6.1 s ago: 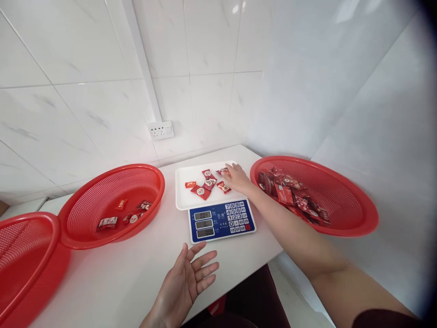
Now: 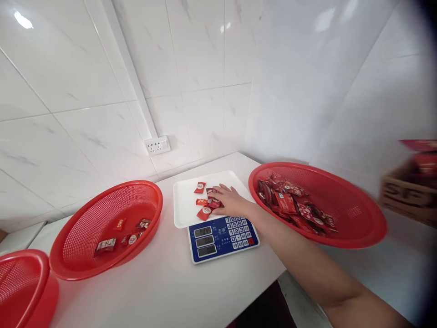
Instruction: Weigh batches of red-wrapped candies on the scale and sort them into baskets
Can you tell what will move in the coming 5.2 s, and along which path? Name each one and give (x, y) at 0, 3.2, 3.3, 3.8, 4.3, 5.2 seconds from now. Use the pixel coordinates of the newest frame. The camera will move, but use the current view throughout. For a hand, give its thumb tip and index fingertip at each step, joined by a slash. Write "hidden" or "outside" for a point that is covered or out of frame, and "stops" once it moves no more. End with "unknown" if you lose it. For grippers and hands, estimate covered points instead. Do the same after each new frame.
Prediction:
red plastic basket: (108, 228) (108, 228) (116, 224) (65, 251) outside outside
red plastic basket: (24, 292) outside outside (93, 276) (117, 241) (117, 241)
right hand: (213, 213)/(207, 195) (224, 209)/(216, 192) (225, 209)/(218, 193) (232, 210)/(225, 194) (230, 206)/(225, 194) (230, 201)/(220, 197)

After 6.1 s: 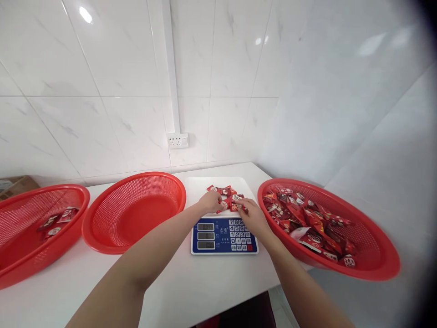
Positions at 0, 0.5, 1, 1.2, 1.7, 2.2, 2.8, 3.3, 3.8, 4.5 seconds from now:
red candy with round white label: (222, 205) (168, 190) (159, 208) stops
red candy with white label: (212, 189) (212, 189) (219, 191) (221, 191) (209, 197) (168, 187) (164, 207) (160, 225) stops
dark red candy packet: hidden (225, 190) (225, 190) (225, 190) (225, 190) (225, 190) (230, 188) (182, 183) hidden hidden
small red-orange candy: hidden hidden hidden hidden (233, 190) (233, 190) (233, 190) (233, 190) (235, 189) (163, 208)
left hand: (226, 203)/(223, 201) (172, 191)/(168, 193) (220, 196)/(222, 188) (222, 196)/(222, 189) (212, 198)/(212, 194) (169, 192)/(176, 187) (230, 193)/(229, 188) (180, 190)/(180, 190) (234, 194)/(235, 188) (172, 198)/(174, 196)

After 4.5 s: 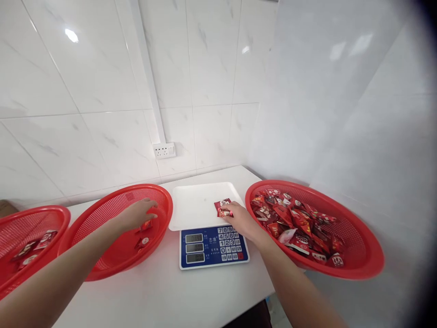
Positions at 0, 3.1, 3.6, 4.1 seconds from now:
right hand: (225, 215)/(219, 209) (283, 226)/(273, 214) (289, 212)/(285, 203) (309, 194)/(305, 193)

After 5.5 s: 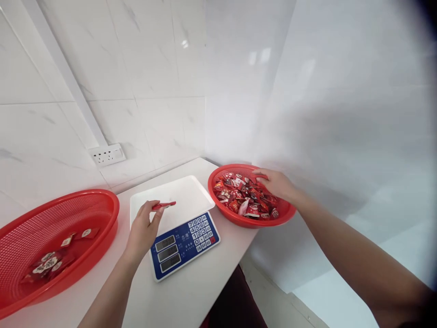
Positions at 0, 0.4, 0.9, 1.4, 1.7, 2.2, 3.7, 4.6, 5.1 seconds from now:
red and white patterned candy packet: hidden hidden hidden (230, 190) (233, 182) (187, 218) (177, 219) stops
dark red candy packet with white label: hidden hidden hidden hidden (240, 172) (201, 195) (176, 201) stops
red candy packet with white print: hidden hidden hidden hidden hidden hidden (194, 183) (181, 207) (181, 207)
narrow shiny red candy: hidden hidden hidden hidden hidden hidden hidden (201, 293) (189, 302)
left hand: (163, 208)/(162, 203) (175, 226)/(174, 214) (179, 240)/(177, 224) (184, 245)/(183, 226) (180, 241)/(179, 224) (180, 218)/(181, 212) (156, 258)/(157, 243) (184, 320)/(186, 294) (192, 300)/(193, 294)
right hand: (258, 179)/(250, 174) (226, 196)/(223, 184) (237, 187)/(232, 181) (230, 198)/(226, 186) (235, 180)/(236, 174) (191, 212)/(192, 201) (185, 187)/(187, 189) (197, 300)/(186, 274) (192, 305)/(199, 314)

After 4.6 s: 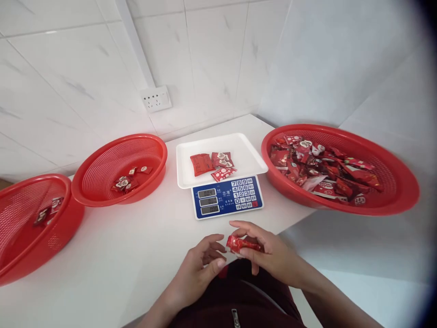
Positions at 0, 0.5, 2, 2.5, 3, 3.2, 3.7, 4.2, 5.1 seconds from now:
red candy packet with white print: (224, 162) (224, 162) (224, 162) hidden hidden hidden (228, 159) (223, 152) (225, 154)
narrow shiny red candy: (242, 244) (228, 245) hidden (205, 233) (204, 236) (204, 239) (205, 240) (200, 240) (201, 244)
left hand: (225, 258)/(226, 238) (233, 246)/(232, 241) unknown
right hand: (239, 249)/(227, 224) (231, 248)/(236, 257) (274, 124)/(269, 127) (210, 179)/(205, 163) (200, 183)/(194, 169) (204, 177)/(199, 172) (235, 158)/(227, 153) (221, 164)/(213, 159) (222, 157)/(220, 151)

